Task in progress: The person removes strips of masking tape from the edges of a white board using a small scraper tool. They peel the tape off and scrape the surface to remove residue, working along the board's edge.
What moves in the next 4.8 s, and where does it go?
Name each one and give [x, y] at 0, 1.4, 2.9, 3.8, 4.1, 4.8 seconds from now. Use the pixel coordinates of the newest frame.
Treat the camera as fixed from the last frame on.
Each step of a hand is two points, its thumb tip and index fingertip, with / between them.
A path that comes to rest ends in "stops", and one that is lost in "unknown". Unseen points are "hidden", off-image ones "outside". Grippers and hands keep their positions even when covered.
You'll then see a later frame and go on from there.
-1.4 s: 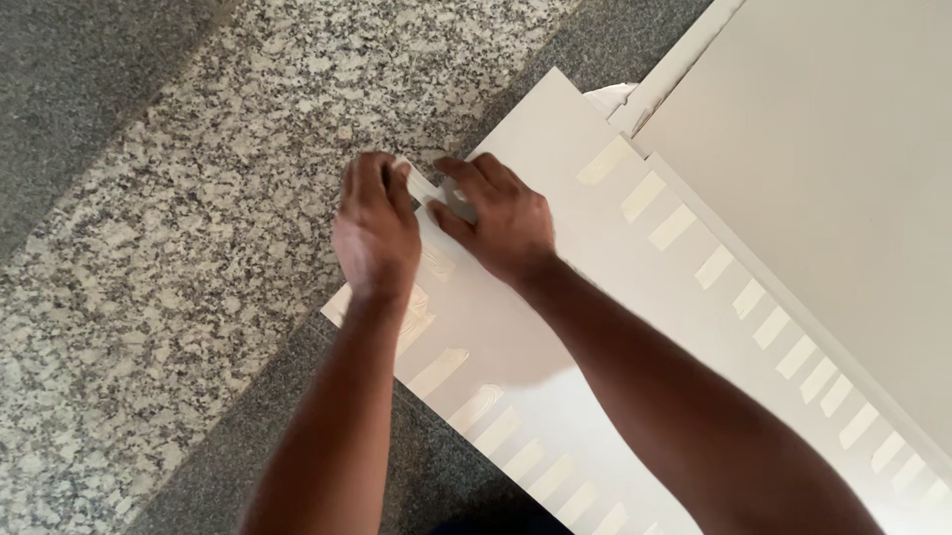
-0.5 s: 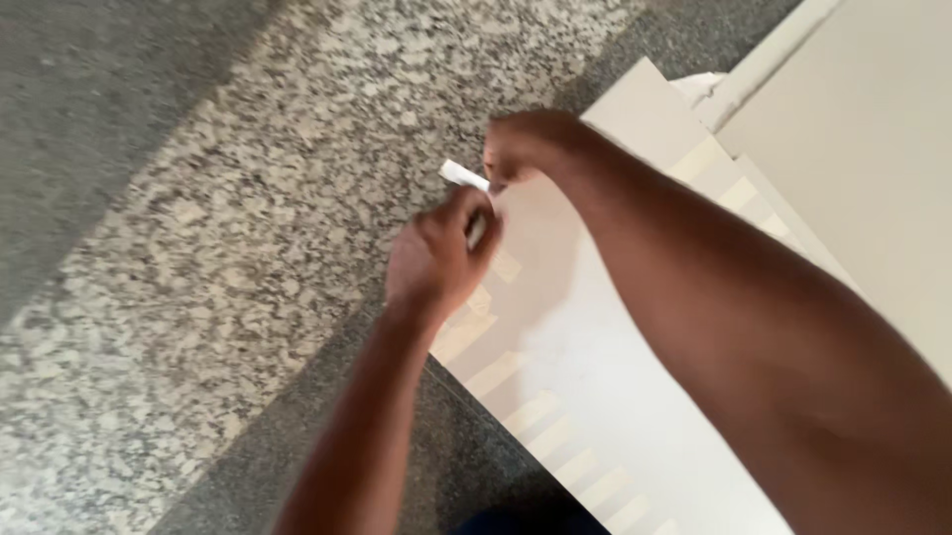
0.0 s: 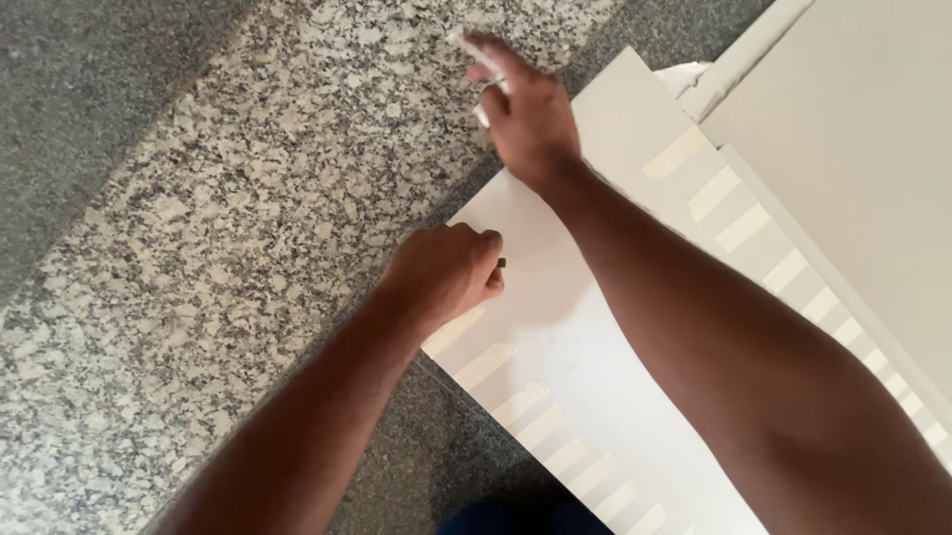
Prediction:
small brown scraper: [501, 263] hidden hidden [483, 288] [477, 275] [456, 268]
bunch of peeled masking tape: [483, 67] [534, 164] [397, 126] [509, 121] [531, 120] [541, 167]
left hand: [497, 277]/[474, 268] [458, 211]/[452, 212] [401, 246]/[395, 241] [483, 303]/[455, 290] [498, 287]/[469, 272] [489, 260]/[449, 235]
right hand: [491, 90]/[474, 45] [495, 138]/[496, 117] [424, 159]/[429, 142] [515, 128]/[507, 152] [537, 131]/[515, 126] [530, 154]/[508, 149]

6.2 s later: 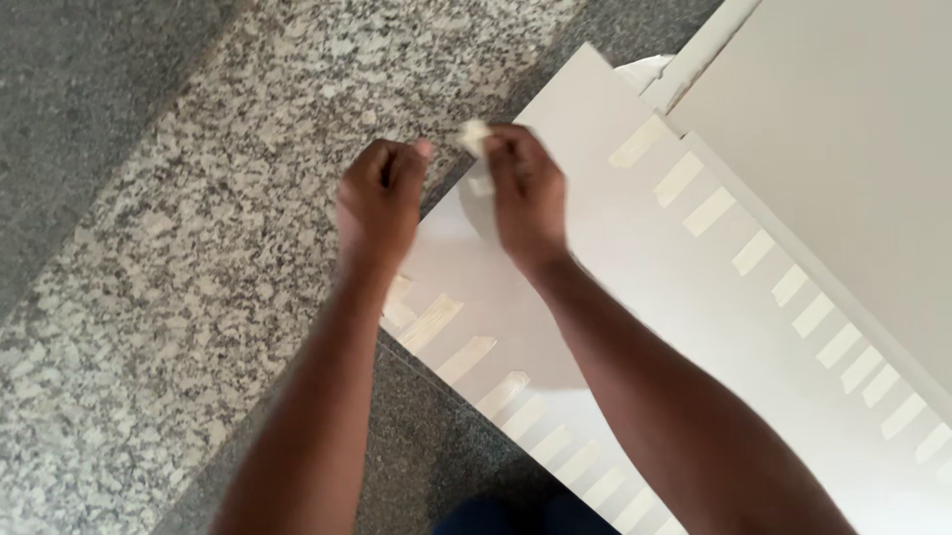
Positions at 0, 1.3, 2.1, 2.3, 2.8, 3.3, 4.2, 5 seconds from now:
small brown scraper: hidden hidden hidden hidden hidden hidden [558, 220] [514, 257]
left hand: [424, 148]/[416, 174] [603, 111]/[620, 57] [671, 154]/[717, 169] [628, 203]/[681, 224] [592, 224]/[641, 248] [673, 234]/[697, 256] [539, 228]/[565, 236] [515, 247]/[521, 260]
right hand: [490, 142]/[482, 139] [624, 61]/[626, 36] [583, 208]/[601, 225] [571, 230]/[578, 232] [556, 232]/[561, 253] [641, 292]/[647, 304] [553, 292]/[556, 289] [481, 273]/[487, 284]

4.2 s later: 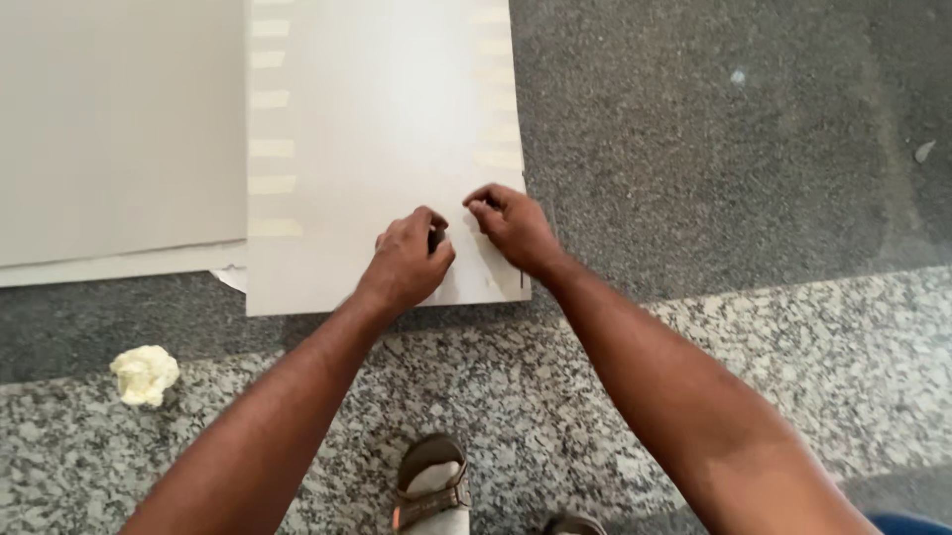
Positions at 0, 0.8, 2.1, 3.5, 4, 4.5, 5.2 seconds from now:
small brown scraper: [434, 238] [476, 240] [463, 231] [458, 251] [458, 258] stops
bunch of peeled masking tape: hidden hidden [498, 303] hidden [534, 263] [536, 231] hidden
left hand: [448, 243]/[439, 227] [471, 244]/[474, 236] [461, 226]/[463, 230] [458, 260]/[449, 245] [460, 266]/[450, 253] [456, 263]/[449, 247] [457, 265]/[457, 251]
right hand: [475, 204]/[470, 206] [501, 252]/[504, 244] [508, 312]/[507, 303] [502, 300]/[517, 259] [535, 271]/[527, 282] [531, 218]/[529, 231] [496, 258]/[498, 257]

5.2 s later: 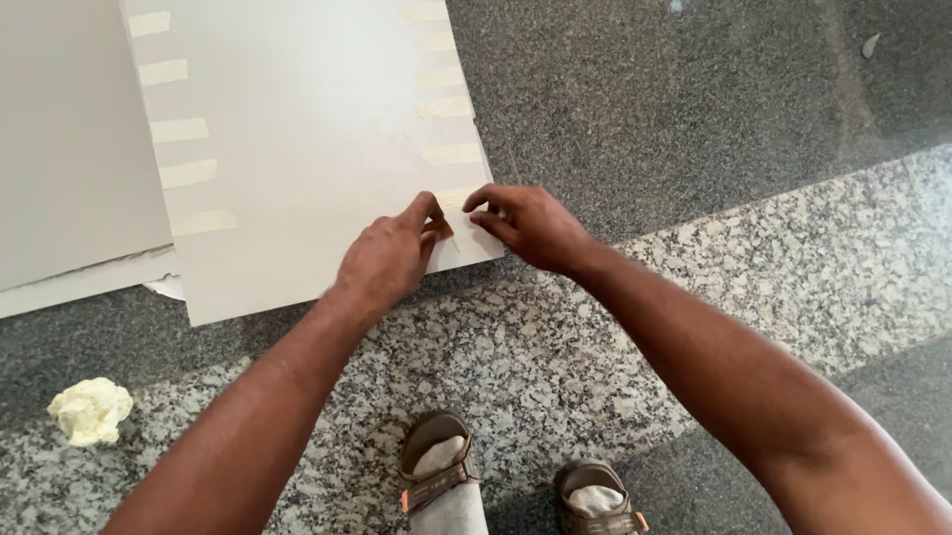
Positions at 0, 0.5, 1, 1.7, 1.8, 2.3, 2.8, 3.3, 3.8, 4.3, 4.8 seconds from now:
small brown scraper: [439, 227] [427, 203] [423, 196] [426, 196] [426, 195] [425, 196] [424, 194] [426, 194] [422, 196] [295, 174] [179, 154]
long white board with taped edges: [312, 141] [312, 141] [312, 141] [312, 141] [312, 141] [312, 141] [312, 141] [312, 141] [312, 141] [312, 141] [349, 35]
masking tape strip: [476, 241] hidden hidden hidden hidden hidden [494, 247] [529, 238] [537, 220] [544, 204] hidden
left hand: [437, 232]/[434, 219] [429, 209]/[431, 203] [416, 195]/[417, 188] [420, 197]/[419, 190] [420, 198]/[419, 191] [419, 196]/[418, 186] [418, 196]/[419, 182] [418, 195]/[420, 183] [419, 199]/[420, 183] [222, 169]/[222, 189] [208, 145]/[215, 175]
right hand: [477, 220]/[479, 219] [476, 238]/[466, 233] [470, 235]/[465, 228] [477, 240]/[469, 233] [473, 241]/[467, 233] [479, 252]/[478, 240] [505, 247]/[500, 244] [567, 234]/[557, 231] [486, 279]/[496, 260] [551, 196]/[551, 193] [540, 204]/[521, 207]

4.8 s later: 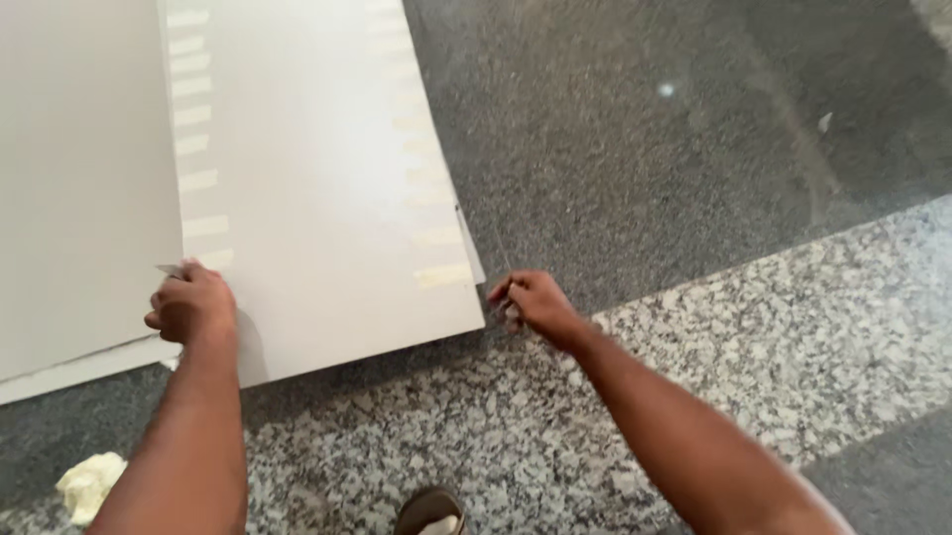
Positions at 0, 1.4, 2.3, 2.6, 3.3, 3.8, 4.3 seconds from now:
small brown scraper: [170, 270] hidden [366, 309] [426, 233] [427, 231] [419, 224] [443, 243]
long white board with taped edges: [312, 171] [298, 23] [376, 204] stops
left hand: [197, 260]/[202, 286] [324, 268]/[311, 259] [366, 301]/[361, 295] [417, 232]/[417, 220] [423, 225]/[418, 217] [438, 218]/[408, 216] [438, 238]/[437, 251]
right hand: [503, 287]/[488, 291] [525, 237]/[526, 286] [506, 257]/[544, 228] [477, 247]/[480, 220] [505, 249]/[489, 237] [494, 295]/[480, 287] [497, 284]/[495, 285]

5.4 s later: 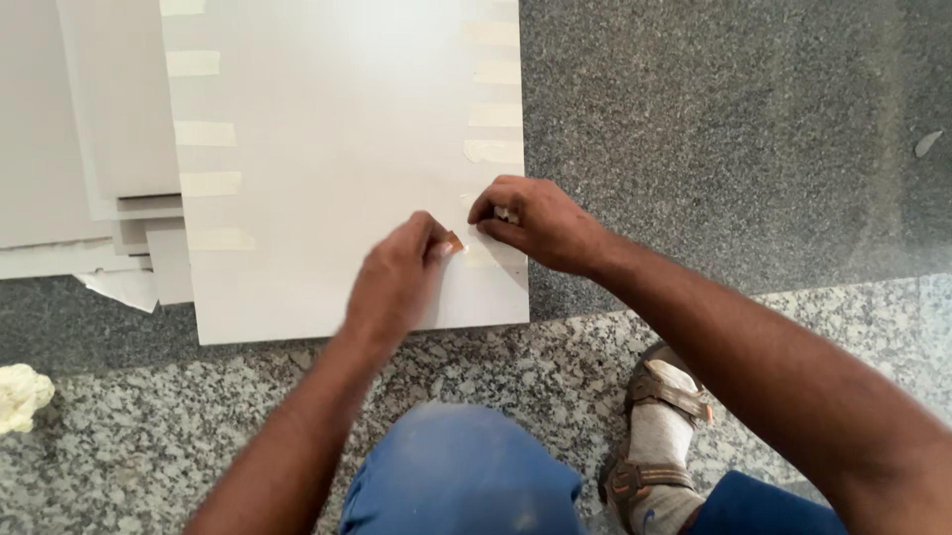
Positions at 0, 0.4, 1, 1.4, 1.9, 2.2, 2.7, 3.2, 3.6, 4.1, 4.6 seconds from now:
small brown scraper: [452, 242] [408, 200] [399, 186] [415, 201] [416, 200] [430, 196] [449, 184] [416, 167] [390, 161] [384, 165] [432, 149]
masking tape strip: [491, 256] [474, 246] [498, 253] [502, 251] [547, 246] [556, 232] [571, 209] hidden hidden hidden [578, 270]
masking tape strip: [489, 197] [489, 197] [489, 197] [489, 197] [489, 197] [489, 197] [489, 197] [470, 198] [496, 207] [519, 204] [532, 214]
left hand: [451, 243]/[442, 242] [414, 205]/[411, 205] [398, 187]/[392, 185] [430, 204]/[421, 176] [439, 203]/[421, 183] [429, 197]/[425, 195] [449, 190]/[437, 196] [413, 171]/[416, 171] [378, 155]/[389, 142] [357, 165]/[374, 168] [427, 149]/[413, 155]
right hand: [477, 227]/[477, 222] [476, 248]/[468, 239] [509, 257]/[510, 236] [508, 258]/[503, 249] [569, 268]/[581, 252] [516, 241]/[522, 240] [562, 166]/[559, 160] [473, 202]/[464, 192] [510, 210]/[523, 208] [515, 222]/[538, 229] [540, 219]/[557, 232]

